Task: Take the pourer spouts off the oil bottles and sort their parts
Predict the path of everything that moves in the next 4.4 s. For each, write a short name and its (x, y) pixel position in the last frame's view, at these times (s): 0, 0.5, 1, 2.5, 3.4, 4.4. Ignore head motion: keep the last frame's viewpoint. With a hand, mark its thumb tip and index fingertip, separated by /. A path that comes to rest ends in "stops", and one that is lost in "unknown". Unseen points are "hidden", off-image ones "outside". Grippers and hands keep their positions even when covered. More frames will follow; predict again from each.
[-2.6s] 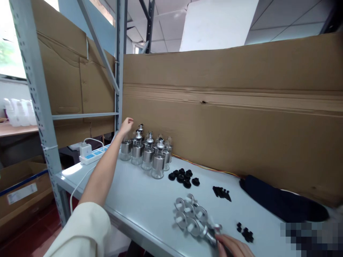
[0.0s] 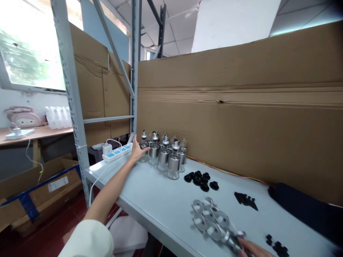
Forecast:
glass oil bottle with steel sleeve: (174, 163) (174, 163) (174, 163) (199, 162) (241, 227) (249, 245)
silver pourer spout: (176, 146) (176, 146) (176, 146) (207, 143) (275, 204) (290, 214)
black spout flip lid: (176, 141) (176, 141) (176, 141) (205, 133) (299, 200) (299, 196)
black rubber stopper: hidden hidden hidden hidden (265, 212) (279, 220)
left hand: (150, 147)/(137, 134) (173, 176)/(182, 168) (173, 177)/(173, 153) (212, 168)/(204, 150) outside/(258, 230) (258, 252)/(278, 255)

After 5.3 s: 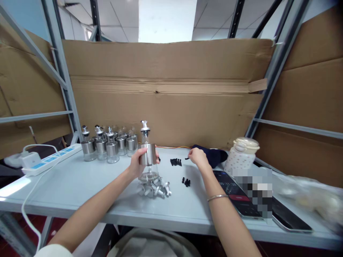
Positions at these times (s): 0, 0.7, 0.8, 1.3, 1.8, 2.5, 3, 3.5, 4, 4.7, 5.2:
glass oil bottle with steel sleeve: (148, 158) (148, 156) (148, 156) (147, 156) (148, 156) (148, 157) (148, 157) (148, 157) (149, 158) (147, 153) (145, 148)
silver pourer spout: (145, 127) (143, 126) (143, 127) (142, 127) (143, 127) (144, 127) (145, 128) (144, 128) (149, 129) (165, 146) (165, 146)
black spout flip lid: (187, 158) (184, 163) stops
small black spout cap: (142, 122) (140, 122) (140, 122) (140, 122) (140, 122) (141, 122) (142, 122) (141, 122) (146, 123) (172, 143) (171, 145)
black rubber stopper: (145, 132) (144, 131) (143, 131) (143, 132) (144, 132) (145, 132) (145, 133) (145, 133) (149, 134) (161, 148) (160, 147)
left hand: (147, 148)/(155, 148) (147, 147)/(154, 148) (147, 147)/(154, 148) (147, 147)/(154, 148) (148, 147)/(154, 148) (148, 147)/(154, 151) (148, 148)/(155, 150) (149, 148)/(155, 152) (149, 150)/(157, 151) (154, 160)/(153, 148) (148, 152)/(150, 141)
right hand: (190, 157)/(188, 157) (189, 165)/(187, 162) (189, 164)/(187, 162) (186, 164)/(186, 162) (187, 166)/(184, 162) (185, 166)/(183, 162) (181, 161)/(183, 159) (183, 163)/(183, 161) (182, 149)/(181, 151) (172, 150)/(173, 140) (171, 146)/(172, 151)

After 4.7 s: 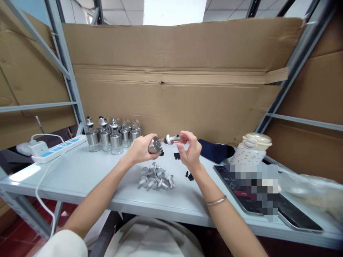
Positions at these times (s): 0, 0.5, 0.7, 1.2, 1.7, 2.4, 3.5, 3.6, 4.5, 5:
silver pourer spout: (170, 139) (170, 139) (169, 138) (167, 137) (170, 141) (171, 141) (171, 141) (171, 142) (169, 145) (168, 151)
small black spout cap: (177, 136) (177, 138) (177, 138) (176, 138) (185, 153) (188, 166) (188, 172) (188, 172) stops
black rubber stopper: (166, 141) (165, 140) (164, 138) (163, 137) (166, 141) (166, 142) (166, 142) (167, 142) (164, 144) (164, 149)
left hand: (158, 153)/(157, 140) (152, 145)/(154, 134) (152, 144)/(153, 134) (151, 144)/(152, 133) (157, 148)/(156, 136) (157, 148)/(157, 137) (157, 148)/(157, 137) (156, 148)/(157, 137) (152, 144)/(156, 135) (152, 152)/(157, 141)
right hand: (178, 143)/(179, 133) (176, 139)/(177, 145) (176, 136)/(177, 141) (180, 134)/(179, 147) (185, 154)/(184, 155) (189, 169)/(190, 169) (192, 168)/(187, 172) (192, 167)/(187, 170) (163, 149)/(164, 144) (163, 153)/(163, 148)

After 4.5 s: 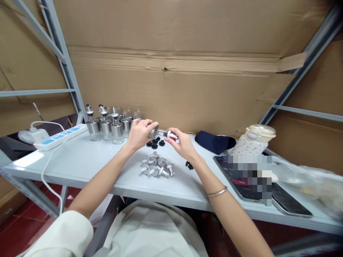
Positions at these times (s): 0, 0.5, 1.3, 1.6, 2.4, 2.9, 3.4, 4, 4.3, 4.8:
glass oil bottle with steel sleeve: (151, 132) (151, 136) (151, 131) (152, 133) (129, 133) stops
silver pourer spout: (171, 135) (170, 141) (174, 137) (174, 136) (185, 132) (184, 131) (184, 132) (171, 140) (170, 139) (167, 142)
black rubber stopper: (166, 133) (165, 139) (170, 136) (170, 136) (181, 131) (180, 131) (179, 131) (167, 140) (166, 139) (164, 141)
left hand: (153, 134)/(157, 125) (154, 142)/(158, 131) (152, 131)/(158, 125) (155, 136)/(158, 126) (140, 124)/(133, 118) (136, 128)/(130, 122) (135, 127)/(124, 116) (167, 143)/(169, 138) (166, 142)/(165, 139) (163, 140)/(161, 144)
right hand: (165, 138)/(166, 133) (164, 143)/(165, 138) (172, 129)/(176, 138) (178, 130)/(172, 136) (187, 127)/(183, 128) (189, 127)/(183, 128) (188, 127)/(182, 129) (171, 133)/(173, 137) (171, 138)/(171, 138) (167, 143)/(171, 150)

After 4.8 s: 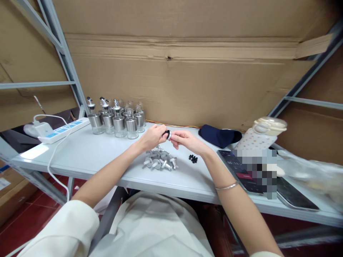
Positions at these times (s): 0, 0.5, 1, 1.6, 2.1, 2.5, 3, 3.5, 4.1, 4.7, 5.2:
silver pourer spout: (170, 136) (166, 129) (173, 130) (184, 121) (178, 127) (172, 149) (172, 152) hidden hidden hidden hidden
black rubber stopper: (167, 134) (163, 129) (161, 124) (150, 138) (151, 138) (151, 137) (152, 141) hidden hidden hidden hidden
left hand: (166, 134)/(164, 138) (165, 121)/(159, 133) (161, 123)/(160, 125) (146, 140)/(151, 139) (148, 139)/(153, 137) (151, 140)/(155, 135) (159, 135)/(160, 136) (165, 149)/(167, 150) (161, 157)/(167, 154) (162, 150)/(167, 148) (118, 106)/(108, 101)
right hand: (170, 136)/(175, 144) (169, 132)/(167, 132) (177, 123)/(178, 136) (187, 120)/(186, 125) (180, 129)/(181, 132) (173, 148)/(179, 153) (178, 150)/(173, 151) (173, 154)/(170, 154) (175, 167)/(167, 155) (174, 160)/(171, 155) (172, 151)/(172, 147)

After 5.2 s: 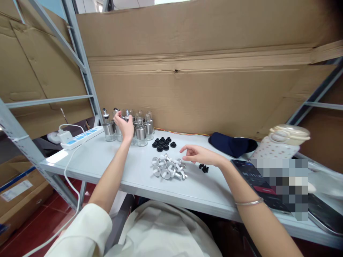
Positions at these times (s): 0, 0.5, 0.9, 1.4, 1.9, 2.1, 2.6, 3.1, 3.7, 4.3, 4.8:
silver pourer spout with stopper: (127, 116) (128, 117) (126, 115) (128, 114) (179, 144) (179, 147) (177, 153) (178, 161) (182, 162) (173, 148) (174, 148)
black spout flip lid: (127, 111) (128, 112) (126, 111) (127, 111) (186, 144) (185, 148) (183, 149) (183, 157) (187, 152) (207, 154) (208, 156)
left hand: (130, 116)/(121, 111) (131, 118)/(129, 114) (130, 115)/(127, 113) (132, 116)/(129, 110) (181, 149)/(179, 141) (183, 154)/(180, 144) (181, 156)/(175, 152) (185, 164)/(175, 162) (190, 169)/(179, 163) (180, 151)/(173, 149) (180, 152)/(173, 149)
right hand: (182, 159)/(181, 155) (182, 155)/(181, 153) (181, 154)/(181, 152) (182, 151)/(181, 150) (186, 146)/(183, 145) (185, 148)/(184, 146) (176, 156)/(184, 148) (174, 166)/(184, 156) (192, 147)/(188, 154) (208, 149)/(209, 152) (213, 157)/(206, 155)

